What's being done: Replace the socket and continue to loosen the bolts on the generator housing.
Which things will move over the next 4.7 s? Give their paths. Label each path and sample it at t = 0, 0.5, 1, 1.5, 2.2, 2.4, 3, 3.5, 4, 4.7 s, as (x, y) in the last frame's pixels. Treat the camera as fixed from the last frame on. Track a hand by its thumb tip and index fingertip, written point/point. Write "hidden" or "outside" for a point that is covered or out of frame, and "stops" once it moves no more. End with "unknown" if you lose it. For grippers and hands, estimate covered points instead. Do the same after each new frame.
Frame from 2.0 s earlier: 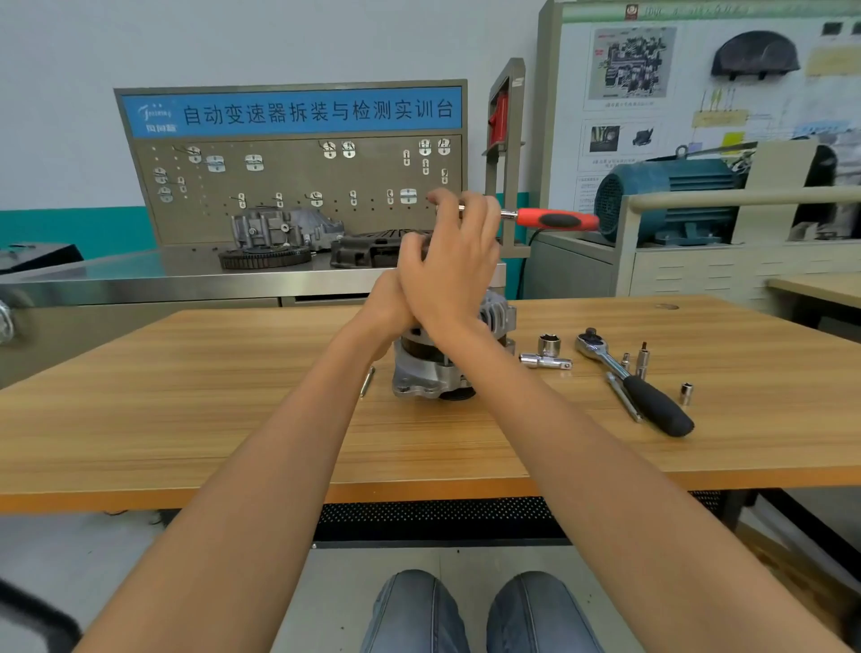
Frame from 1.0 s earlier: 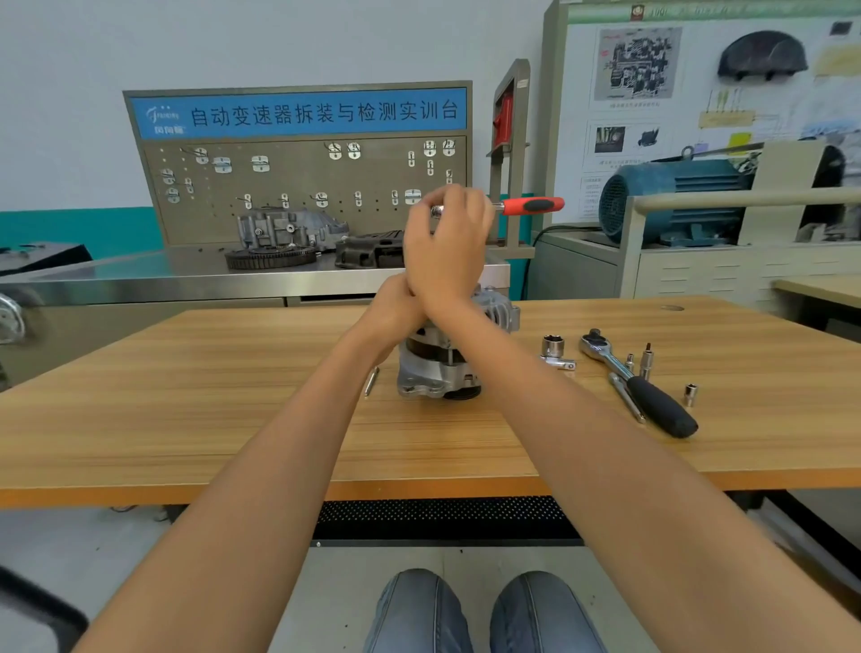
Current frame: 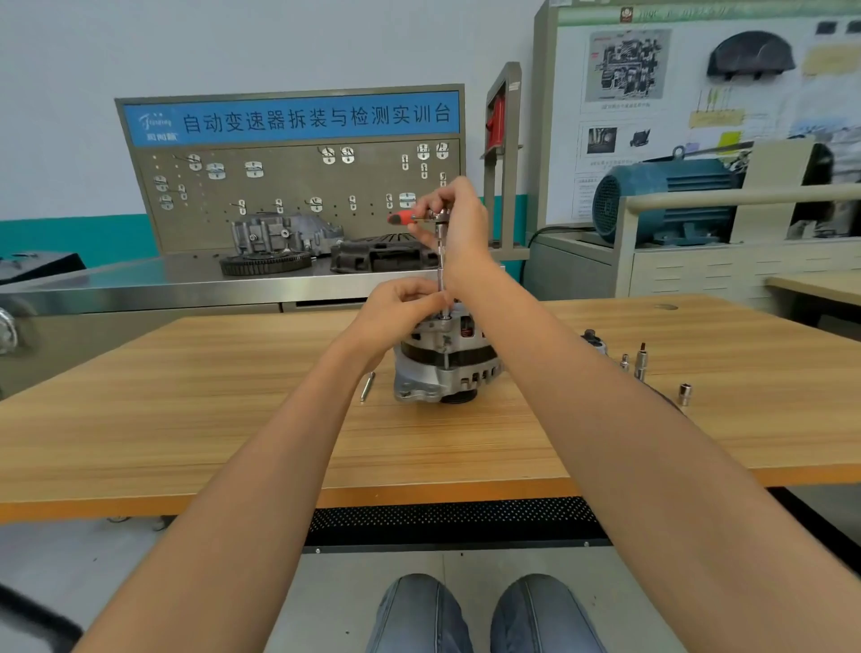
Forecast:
red-handled ratchet wrench with extension and socket: (430, 217) (506, 215) (443, 233) (514, 213) (517, 218) (443, 247) (501, 213) (508, 211) (493, 208) (513, 213)
left hand: (450, 295)/(457, 293) (426, 308)/(440, 299) (450, 287)/(460, 301) (444, 300)/(450, 297) (445, 297)/(450, 292) (454, 289)/(458, 291) (455, 289)/(456, 294) (448, 298)/(453, 292) (447, 299)/(449, 290) (439, 300)/(437, 296)
right hand: (440, 202)/(435, 210) (411, 228)/(428, 211) (432, 182)/(428, 211) (420, 215)/(436, 218) (424, 214)/(437, 221) (420, 194)/(427, 227) (416, 194)/(431, 228) (416, 202)/(427, 209) (416, 201)/(420, 229) (418, 207)/(429, 216)

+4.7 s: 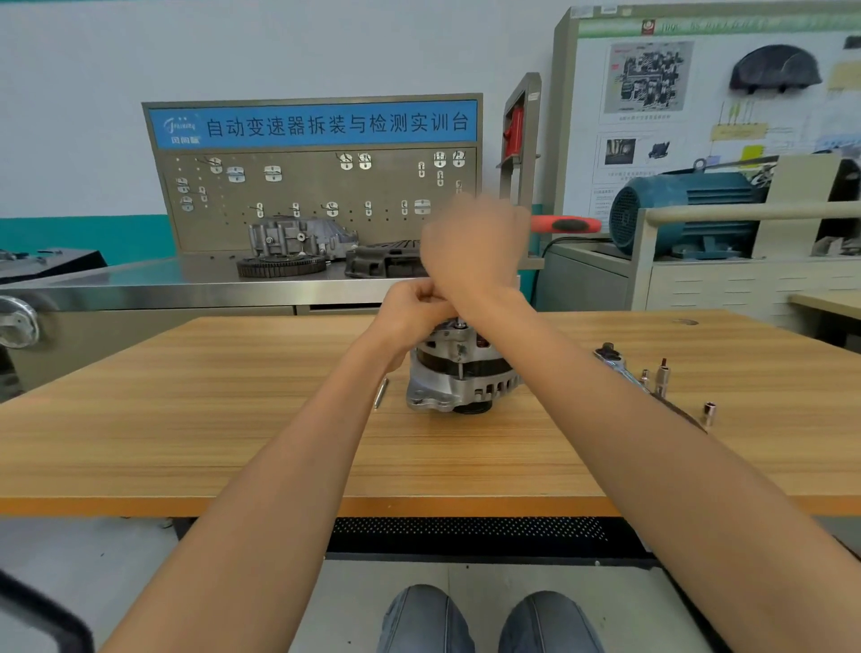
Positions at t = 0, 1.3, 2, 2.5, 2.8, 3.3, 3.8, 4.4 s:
red-handled ratchet wrench with extension and socket: (537, 224) (455, 265) (459, 265) (517, 222) (457, 242) (509, 214) (515, 216) (521, 217)
left hand: (457, 309)/(456, 306) (463, 292)/(473, 294) (469, 291)/(476, 292) (470, 293)/(469, 296) (473, 295)/(472, 303) (466, 298)/(472, 299) (461, 304)/(463, 302) (454, 305)/(459, 310)
right hand: (440, 215)/(450, 225) (430, 206)/(434, 239) (437, 199)/(449, 228) (434, 201)/(445, 236) (446, 187)/(441, 227) (426, 198)/(435, 237) (426, 209)/(433, 235) (419, 209)/(438, 227)

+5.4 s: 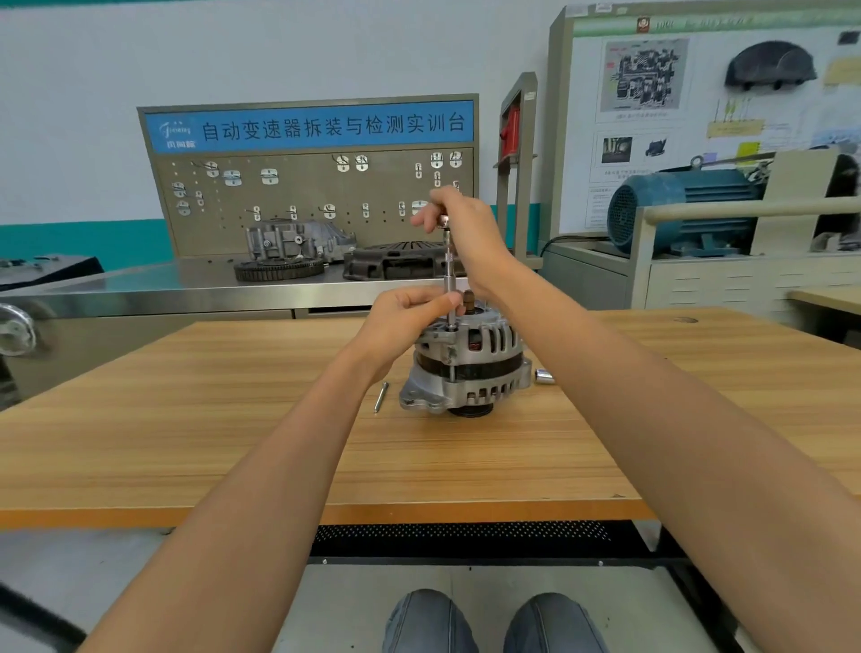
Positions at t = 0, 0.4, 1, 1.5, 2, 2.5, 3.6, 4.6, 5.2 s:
red-handled ratchet wrench with extension and socket: (448, 242) (517, 225) (448, 238) (569, 226) (489, 214) (534, 222) (503, 218) (505, 218) (446, 242)
left hand: (459, 296)/(467, 304) (456, 296)/(462, 297) (462, 294)/(473, 291) (462, 295)/(470, 295) (460, 294)/(467, 308) (456, 297)/(466, 291) (454, 299)/(469, 304) (445, 309)/(453, 307) (455, 289)/(468, 292)
right hand: (433, 198)/(426, 230) (442, 213)/(447, 209) (441, 204)/(420, 235) (462, 210)/(489, 219) (423, 202)/(434, 239) (439, 208)/(453, 215) (430, 202)/(430, 234) (428, 222)/(428, 235) (446, 192)/(434, 217)

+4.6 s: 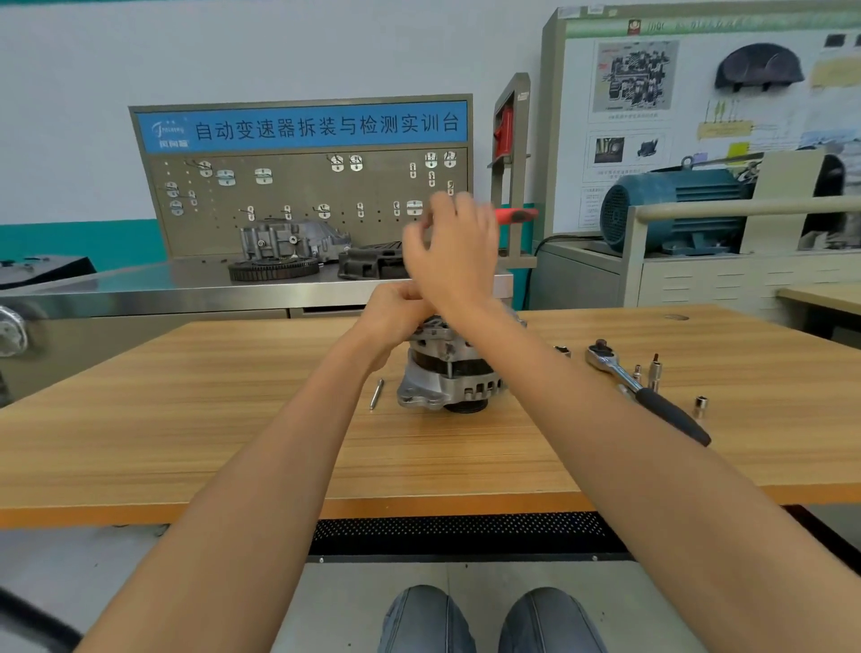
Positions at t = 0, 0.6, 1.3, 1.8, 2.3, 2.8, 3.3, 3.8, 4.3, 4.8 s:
red-handled ratchet wrench with extension and socket: (498, 215) (440, 239) (493, 219) (504, 215) (454, 239) (496, 214) (522, 222) (454, 315) (440, 225) (516, 215)
left hand: (439, 306)/(447, 304) (449, 286)/(462, 289) (453, 298)/(447, 302) (433, 304)/(446, 307) (464, 289)/(473, 298) (459, 298)/(468, 302) (436, 309)/(446, 309) (459, 301)/(467, 300) (467, 295)/(474, 306) (440, 310)/(448, 316)
right hand: (422, 220)/(422, 233) (439, 190)/(428, 215) (428, 205)/(424, 230) (425, 224)/(430, 228) (453, 184)/(445, 215) (432, 201)/(434, 231) (426, 228)/(439, 226) (436, 200)/(422, 227) (459, 180)/(447, 218) (429, 216)/(431, 228)

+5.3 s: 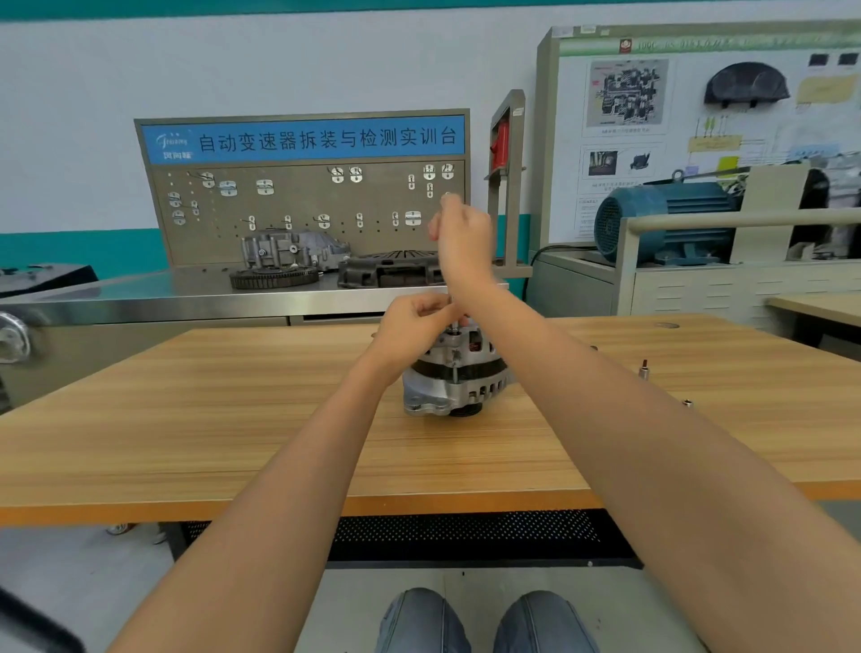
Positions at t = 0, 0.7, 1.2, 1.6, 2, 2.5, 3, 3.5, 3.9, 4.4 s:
red-handled ratchet wrench with extension and socket: (455, 327) (456, 286) (426, 233) (506, 234) (428, 236) (448, 318) (506, 229) (423, 225) (489, 228) (511, 234)
left hand: (460, 307)/(472, 309) (464, 298)/(472, 314) (455, 300)/(464, 315) (436, 318)/(443, 321) (450, 298)/(467, 301) (452, 299)/(465, 302) (423, 324)/(431, 329) (452, 310)/(463, 310) (453, 306)/(465, 311) (426, 318)/(433, 324)
right hand: (444, 206)/(436, 234) (447, 211)/(437, 240) (450, 198)/(449, 229) (424, 240)/(430, 241) (451, 200)/(444, 227) (427, 208)/(431, 235) (421, 244)/(428, 237) (432, 211)/(423, 234) (432, 203)/(433, 233) (416, 251)/(436, 220)

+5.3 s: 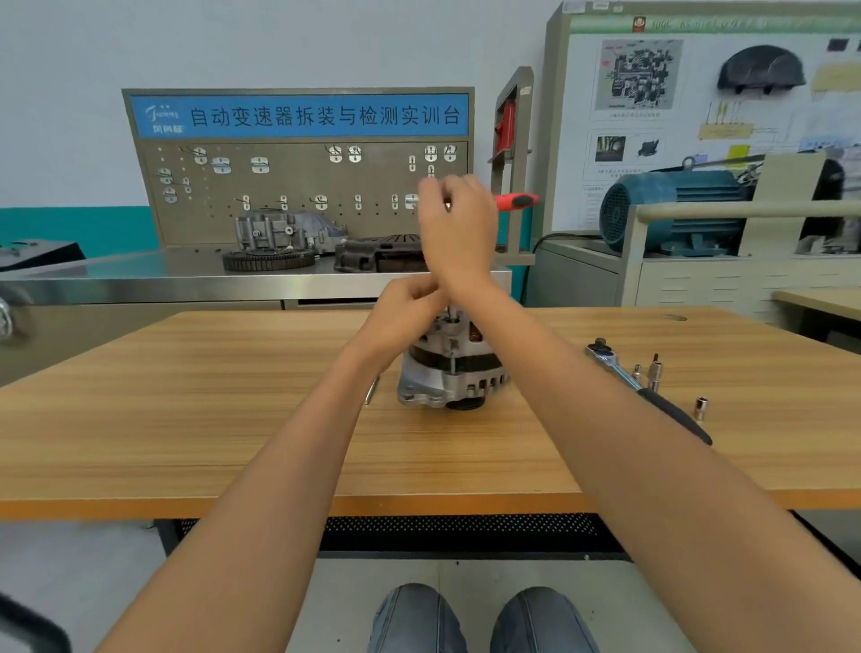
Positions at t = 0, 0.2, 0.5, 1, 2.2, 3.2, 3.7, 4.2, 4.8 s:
red-handled ratchet wrench with extension and socket: (498, 203) (422, 210) (526, 214) (440, 212) (441, 212) (435, 209) (455, 217) (508, 205) (493, 203)
left hand: (452, 292)/(466, 297) (461, 288)/(473, 299) (429, 309)/(441, 314) (461, 287)/(476, 282) (459, 283)/(475, 288) (461, 282)/(474, 296) (461, 282)/(474, 287) (457, 292)/(468, 292) (459, 290)/(470, 293)
right hand: (426, 182)/(422, 215) (466, 172)/(457, 191) (429, 226)/(440, 212) (470, 176)/(447, 195) (437, 202)/(411, 209) (433, 214)/(403, 215) (461, 212)/(437, 204) (475, 203)/(457, 205) (460, 206)/(442, 207)

